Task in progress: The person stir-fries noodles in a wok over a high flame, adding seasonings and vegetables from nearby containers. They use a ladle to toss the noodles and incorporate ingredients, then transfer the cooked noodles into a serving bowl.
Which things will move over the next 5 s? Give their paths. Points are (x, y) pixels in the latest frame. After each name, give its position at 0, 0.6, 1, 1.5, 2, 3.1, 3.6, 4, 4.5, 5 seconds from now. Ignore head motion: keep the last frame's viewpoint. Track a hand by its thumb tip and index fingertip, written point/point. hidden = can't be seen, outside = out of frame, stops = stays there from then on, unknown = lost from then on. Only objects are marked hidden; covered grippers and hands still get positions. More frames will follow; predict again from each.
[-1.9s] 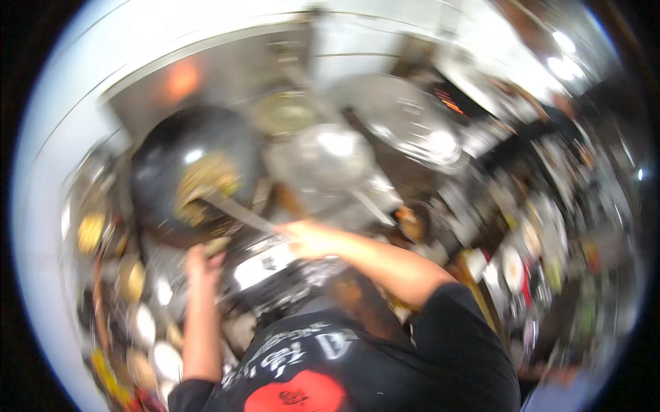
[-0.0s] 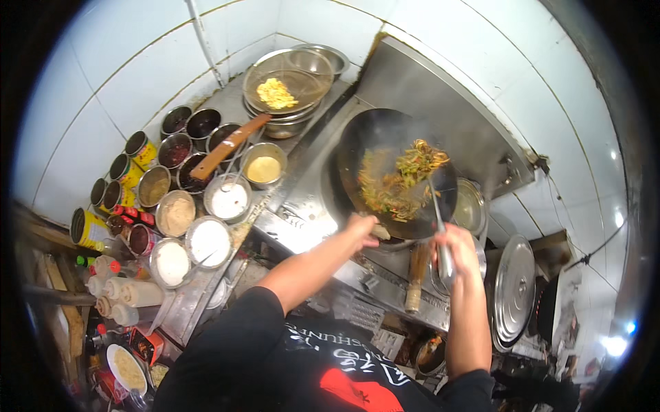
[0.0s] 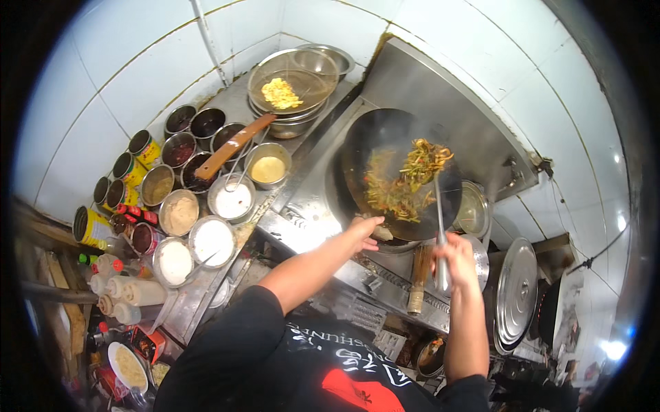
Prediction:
black wok: (401, 173) (418, 179) (418, 179) (418, 179) (418, 179) (404, 188) (405, 198) (396, 201) (391, 198) (392, 204)
long steel ladle: (439, 211) (423, 215) (422, 210) (428, 212) (406, 212) (421, 270) (434, 260) (431, 247) (431, 241) (428, 254)
mesh strainer with wooden handle: (283, 93) (296, 84) (396, 137) (303, 60) (282, 90) stops
beige cloth rag: (379, 232) (373, 231) (373, 231) (373, 231) (373, 231) (384, 241) (378, 257) (356, 285) (363, 284) (353, 293)
stir-fried noodles and vegetables: (405, 180) (399, 185) (399, 185) (399, 185) (397, 171) (396, 197) (419, 179) (420, 169) (416, 168) (413, 176)
scrambled egg pieces: (280, 94) (288, 87) (390, 120) (412, 191) (419, 176) hidden hidden hidden hidden hidden
left hand: (377, 218)/(371, 219) (255, 163)/(257, 161) (318, 238)/(321, 216) (279, 184)/(278, 174) (237, 183)/(258, 180) (376, 225)/(375, 226) (367, 245)/(368, 241) (353, 268)/(355, 260) (361, 270)/(361, 260) (349, 273)/(348, 265)
right hand: (438, 247)/(433, 238) (393, 282)/(404, 271) (423, 230)/(417, 227) (416, 275)/(426, 259) (402, 255)/(409, 241) (441, 326)/(442, 307) (447, 313)/(448, 295) (439, 305)/(443, 286) (443, 306)/(446, 289) (435, 318)/(440, 299)

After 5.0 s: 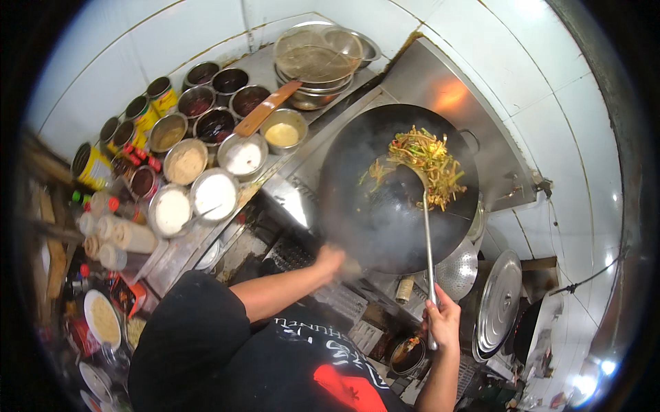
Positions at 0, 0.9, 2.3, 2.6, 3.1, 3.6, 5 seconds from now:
black wok: (399, 187) (380, 222) stops
long steel ladle: (428, 239) (380, 277) outside outside outside outside (428, 310)
beige cloth rag: (349, 268) (309, 295) stops
stir-fried noodles and vegetables: (423, 165) (366, 233) stops
left hand: (346, 248)/(346, 241) (287, 295)/(285, 299) (200, 406)/(202, 399) outside outside/(227, 410) (137, 290)/(137, 276) (339, 217)/(338, 212)
right hand: (428, 303)/(434, 285) (366, 326)/(370, 327) outside outside outside outside (385, 374)/(389, 368)

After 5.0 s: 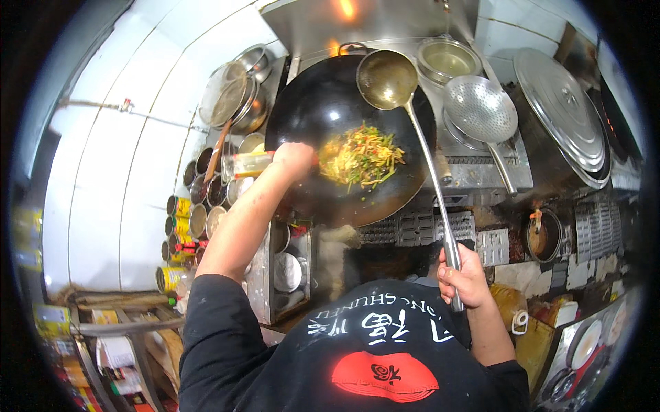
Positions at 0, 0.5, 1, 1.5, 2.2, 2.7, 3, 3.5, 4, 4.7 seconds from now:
long steel ladle: (428, 165) (450, 142) (452, 142) (427, 148) (297, 205) (254, 355) (260, 376) (250, 287) (231, 219) (208, 200)
red-capped glass bottle with pale label: (258, 163) (271, 107) (269, 90) (276, 151) (263, 326) outside outside hidden hidden hidden
left hand: (303, 165)/(302, 162) (322, 128)/(318, 128) (326, 106)/(322, 105) (328, 146)/(323, 146) (267, 318)/(260, 318) outside outside (311, 394)/(306, 390) (253, 334)/(249, 330) (220, 275)/(220, 270)
right hand: (439, 269)/(443, 260) (461, 255)/(463, 245) (466, 252)/(468, 242) (461, 243)/(462, 232) (377, 239)/(372, 234) (306, 337)/(304, 337) (311, 366)/(305, 366) (329, 322)/(325, 312) (289, 256)/(289, 248) (239, 234)/(245, 227)

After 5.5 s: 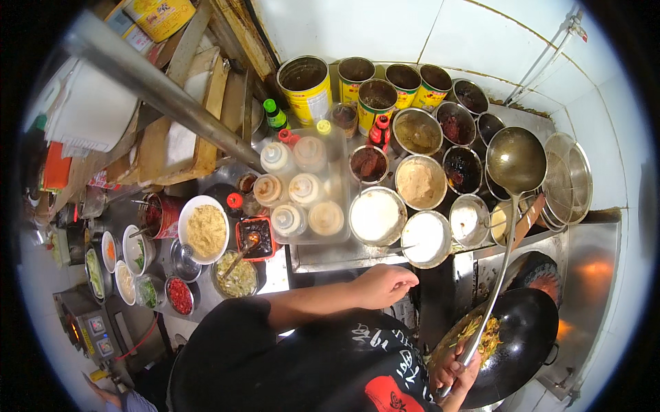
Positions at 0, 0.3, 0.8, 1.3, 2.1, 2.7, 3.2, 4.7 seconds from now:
long steel ladle: (502, 263) (513, 309) (500, 390) (491, 394) outside outside (488, 400) (487, 405)
beige cloth rag: (421, 368) (421, 368) (421, 368) (421, 368) (421, 368) (421, 368) (421, 368) (456, 385)
red-capped glass bottle with yellow-orange label: (238, 204) (238, 204) (238, 204) (243, 182) (499, 338) (529, 357) (396, 351) (326, 357)
left hand: (407, 288)/(413, 285) (413, 317)/(418, 314) (398, 333)/(398, 331) (250, 176)/(243, 175) (485, 358)/(486, 352) (524, 361)/(530, 350) (389, 346)/(388, 319) (461, 361)/(462, 358)
right hand: (457, 362)/(461, 351) (450, 396)/(456, 384) outside outside outside outside outside outside

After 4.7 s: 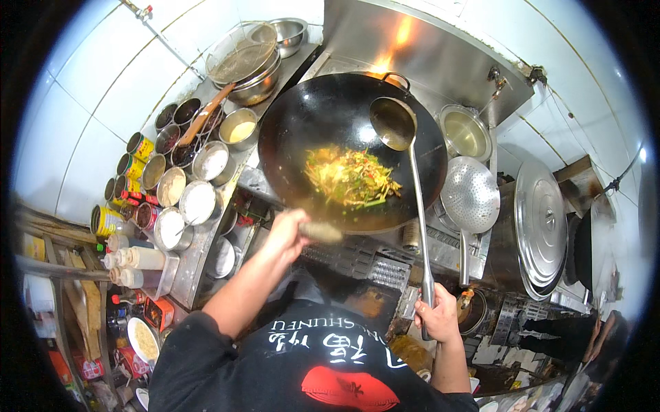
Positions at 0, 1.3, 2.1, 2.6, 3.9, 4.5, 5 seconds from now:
black wok: (352, 153) (365, 111) (352, 131) (353, 131) (358, 122) (361, 129) (349, 143)
long steel ladle: (418, 196) (382, 167) (400, 159) (396, 150) (364, 134) (366, 156) (363, 221)
beige cloth rag: (321, 233) (344, 165) (318, 219) (320, 220) (334, 206) (334, 223) (328, 232)
stir-fried noodles and vegetables: (351, 177) (361, 116) (367, 87) (367, 88) (346, 107) (359, 105) (347, 152)
left hand: (307, 215)/(309, 213) (338, 152)/(341, 154) (317, 205)/(322, 194) (317, 209)/(324, 200) (324, 200)/(327, 195) (328, 214)/(334, 209) (315, 222)/(321, 220)
right hand: (416, 302)/(419, 293) (406, 234)/(412, 219) (422, 225)/(427, 212) (417, 211)/(416, 206) (403, 154)/(380, 145) (397, 189)/(372, 179) (375, 278)/(368, 270)

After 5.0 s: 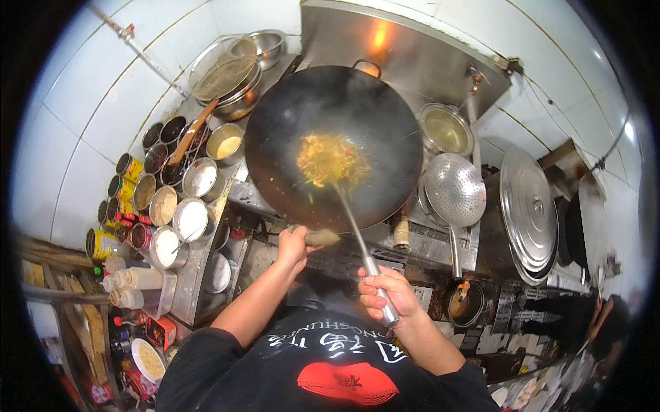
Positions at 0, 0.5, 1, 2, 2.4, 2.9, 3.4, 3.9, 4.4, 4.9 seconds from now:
black wok: (333, 150) (321, 178) (337, 172) (337, 172) (337, 172) (337, 172) (337, 172) (337, 172) (327, 169) (346, 124)
long steel ladle: (353, 225) (383, 310) outside outside outside outside outside (462, 347) (343, 213) (373, 167)
beige cloth rag: (321, 238) (292, 265) (289, 265) (289, 265) (289, 265) (289, 265) (289, 265) (289, 265) (311, 257) (339, 177)
stir-fried noodles and vegetables: (332, 160) (364, 191) (512, 365) outside outside outside outside hidden hidden hidden
left hand: (306, 229)/(312, 227) (281, 255)/(285, 254) (327, 313)/(328, 305) (368, 340)/(370, 331) (354, 335)/(355, 330) (358, 339)/(360, 334) (353, 344)/(355, 338) (308, 297)/(308, 290) (297, 244)/(299, 241) (326, 168)/(328, 167)
right hand: (369, 277)/(362, 271) (375, 386)/(369, 372) outside outside outside outside outside outside/(436, 399) (391, 292)/(390, 269) (409, 210)/(393, 214)

